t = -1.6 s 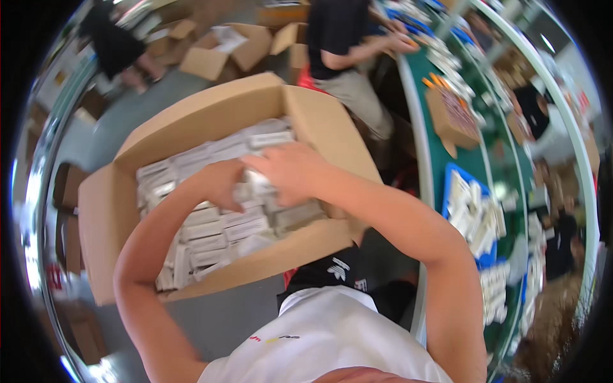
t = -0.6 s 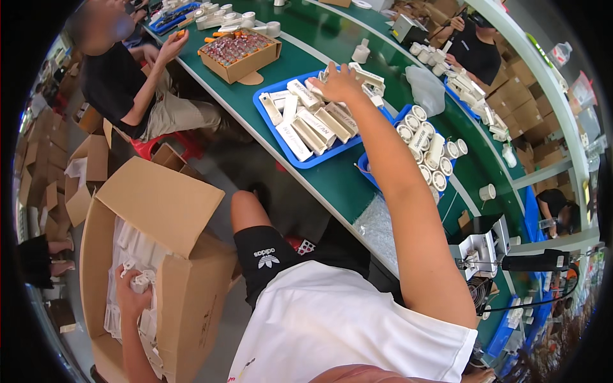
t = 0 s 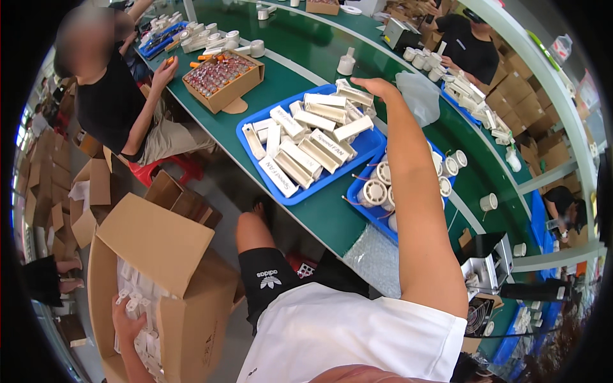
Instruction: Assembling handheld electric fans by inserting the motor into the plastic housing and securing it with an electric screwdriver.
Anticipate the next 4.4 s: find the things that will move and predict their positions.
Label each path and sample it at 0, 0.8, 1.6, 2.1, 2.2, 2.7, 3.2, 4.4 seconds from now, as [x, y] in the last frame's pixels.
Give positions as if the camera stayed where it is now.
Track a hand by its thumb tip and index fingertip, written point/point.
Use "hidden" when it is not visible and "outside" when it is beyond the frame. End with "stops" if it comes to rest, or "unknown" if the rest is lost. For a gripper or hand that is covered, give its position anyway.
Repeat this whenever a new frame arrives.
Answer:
bunch of white plastic handle housings: [134, 306] [173, 144] [286, 118] stops
white plastic handle housing: [354, 94] [348, 90] [337, 96] hidden hidden hidden hidden hidden
white plastic handle housing: hidden hidden [315, 72] [315, 72] [315, 72] [390, 105] [413, 264] [447, 258]
white plastic handle housing: hidden hidden hidden hidden hidden [437, 172] [437, 172] [364, 231]
white plastic handle housing: hidden hidden hidden hidden hidden [418, 163] [418, 163] [351, 208]
left hand: [140, 316]/[129, 301] [163, 155]/[164, 124] [230, 118]/[228, 111] [226, 149]/[227, 138] [226, 149]/[229, 142] [209, 146]/[214, 135] [410, 195]/[408, 176] [349, 224]/[357, 221]
right hand: [347, 80]/[361, 88] [341, 90]/[345, 83] [329, 102]/[328, 84] [351, 89]/[344, 82] [338, 76]/[328, 64] [388, 106]/[392, 91] [410, 279]/[410, 258] [428, 271]/[431, 262]

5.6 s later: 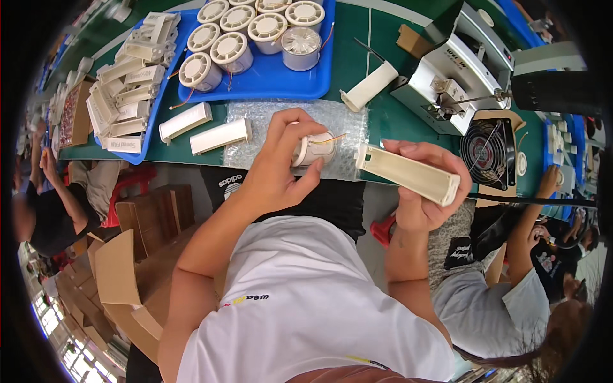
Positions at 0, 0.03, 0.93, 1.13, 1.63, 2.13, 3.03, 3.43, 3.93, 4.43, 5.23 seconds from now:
white plastic handle housing: [407, 173] [407, 174] [338, 146] [331, 139] [328, 144] [335, 153] [246, 28] stops
white plastic handle housing: [220, 136] [220, 136] [220, 136] [220, 136] [220, 136] [220, 136] [227, 141] [283, 136] [315, 125] [332, 118] [300, 156]
round white fan motor head: [314, 148] [314, 148] [305, 151] [308, 149] [311, 152] [296, 146] [267, 71] stops
round white fan motor head: [199, 72] [199, 72] [199, 72] [199, 72] [199, 72] [199, 72] [199, 72] [199, 72] [166, 101] [266, 129] [278, 136]
left hand: [314, 162]/[322, 130] [316, 162]/[325, 131] [332, 167]/[316, 130] [338, 162]/[315, 130] [338, 165]/[314, 131] [328, 165]/[310, 141] [232, 153]/[230, 122] [209, 83]/[188, 68] [156, 95]/[153, 79] [258, 129]/[271, 101] [294, 154]/[285, 114]
right hand: [400, 179]/[451, 144] [398, 181]/[454, 144] [327, 160]/[344, 113] [321, 157]/[336, 112] [325, 161]/[344, 117] [321, 173]/[340, 130] [290, 66]/[327, 10] [293, 144]/[285, 110] [322, 144]/[325, 113] [344, 152]/[329, 84] [288, 186]/[317, 142]

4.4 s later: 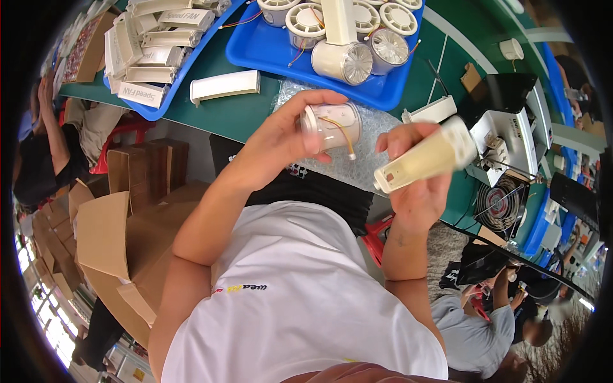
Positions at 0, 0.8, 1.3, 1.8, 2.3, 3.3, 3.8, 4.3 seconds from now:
white plastic handle housing: [424, 156] [395, 191] [391, 145] [365, 150] [360, 147] [344, 48] [282, 5] [207, 39]
round white fan motor head: [330, 127] [333, 136] [336, 146] [339, 153] [346, 151] [292, 80] [267, 46] [262, 36]
round white fan motor head: [278, 9] [278, 9] [278, 9] [278, 9] [278, 9] [278, 9] outside [135, 68]
left hand: [327, 128]/[341, 98] [348, 161]/[349, 116] [339, 171]/[354, 121] [345, 171]/[354, 129] [364, 166]/[354, 124] [278, 33]/[280, 32] [272, 7]/outside [103, 74]/[120, 48]
right hand: [424, 192]/[418, 112] [351, 202]/[409, 178] [357, 163]/[397, 125] [342, 165]/[367, 125] [337, 159]/[368, 128] [309, 70]/[345, 41] [256, 34]/outside [232, 99]/[214, 75]

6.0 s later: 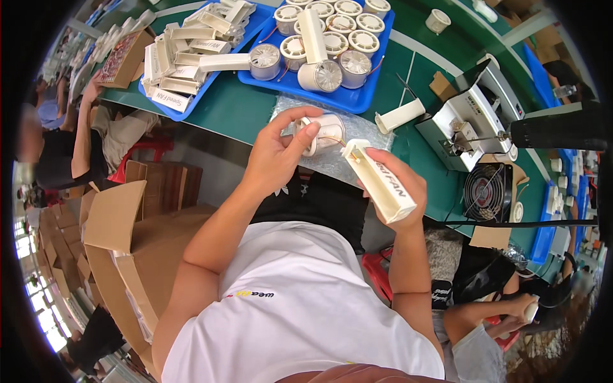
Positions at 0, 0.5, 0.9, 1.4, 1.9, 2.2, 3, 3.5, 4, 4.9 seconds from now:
white plastic handle housing: [400, 116] [400, 116] [400, 116] [400, 116] [400, 116] [400, 116] [400, 116] [400, 116] [399, 115] [381, 130]
white plastic handle housing: [379, 181] [350, 148] [323, 143] [320, 135] [317, 129] [330, 136] [224, 63] [208, 67] stops
round white fan motor head: [321, 134] [318, 142] [322, 146] [332, 145] [326, 142] [317, 141] [228, 108] [225, 100] stops
round white fan motor head: [354, 69] [354, 69] [354, 69] [354, 69] [354, 69] [354, 69] [354, 69] [374, 77] [305, 134] [316, 163]
left hand: [314, 127]/[317, 112] [324, 162]/[328, 123] [320, 155]/[317, 125] [329, 161]/[314, 126] [335, 149]/[316, 113] [322, 157]/[324, 135] [204, 89]/[191, 83] [242, 129]/[236, 109] [315, 144]/[305, 111] [333, 157]/[333, 157]
right hand: [359, 180]/[367, 152] [342, 163]/[347, 136] [330, 162]/[322, 131] [332, 154]/[318, 123] [324, 143]/[314, 119] [323, 152]/[322, 122] [333, 92]/[343, 61] [371, 100]/[395, 68] [392, 138]/[388, 114] [367, 141]/[462, 109]

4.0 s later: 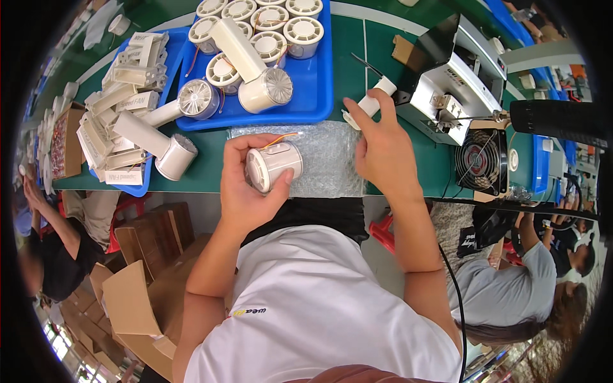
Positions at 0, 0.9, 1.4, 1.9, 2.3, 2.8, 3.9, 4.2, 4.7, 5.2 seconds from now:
white plastic handle housing: [370, 103] [360, 153] [336, 156] [375, 140] [353, 148] [357, 154] [313, 165] [321, 158] [309, 177] [303, 170]
round white fan motor head: [274, 166] [298, 194] [299, 207] [300, 182] [297, 171] [297, 169] [293, 171] [295, 178] [298, 182] [302, 182]
left hand: [288, 171]/[265, 140] [312, 183]/[313, 181] [316, 198]/[318, 197] [315, 174]/[318, 170] [318, 170]/[317, 164] [315, 174]/[315, 166] [318, 189]/[297, 134] [318, 197]/[296, 121] [320, 194]/[295, 119] [331, 198]/[282, 114]
right hand: [368, 131]/[357, 106] [348, 168]/[455, 106] [315, 168]/[352, 82] [438, 157]/[399, 55] [384, 163]/[377, 73] [390, 172]/[399, 87] [307, 186]/[338, 119] [307, 176]/[318, 121] [299, 195]/[294, 150] [300, 189]/[294, 147]

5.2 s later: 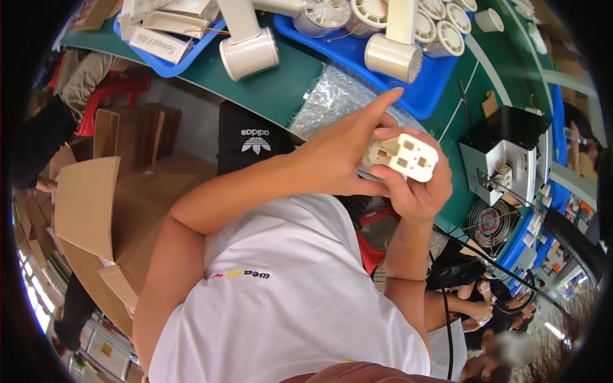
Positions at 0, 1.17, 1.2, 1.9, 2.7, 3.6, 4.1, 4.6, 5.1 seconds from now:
white plastic handle housing: [400, 156] [401, 143] [398, 131] [364, 33] stops
white plastic handle housing: hidden hidden hidden hidden outside [399, 147] [435, 167] [445, 199] [516, 184]
round white fan motor head: [372, 161] [354, 139] [351, 132] [324, 81] stops
round white fan motor head: [445, 40] [445, 40] [445, 40] [440, 39] [394, 131] [385, 224] [402, 177] [373, 154] [471, 192]
left hand: [383, 189]/[402, 91] [353, 119]/[349, 115] [345, 107]/[340, 102] [349, 38]/[372, 14] outside [386, 175]/[411, 117] [400, 204]/[434, 158] [379, 171]/[385, 131] [456, 29]/[471, 4]
right hand: [369, 167]/[400, 129] [370, 150]/[394, 124] [366, 142]/[390, 116] [428, 47]/[458, 29] [387, 135]/[413, 122] [373, 261]/[403, 182] [371, 196]/[424, 144] [414, 205]/[454, 183] [500, 190]/[517, 173]

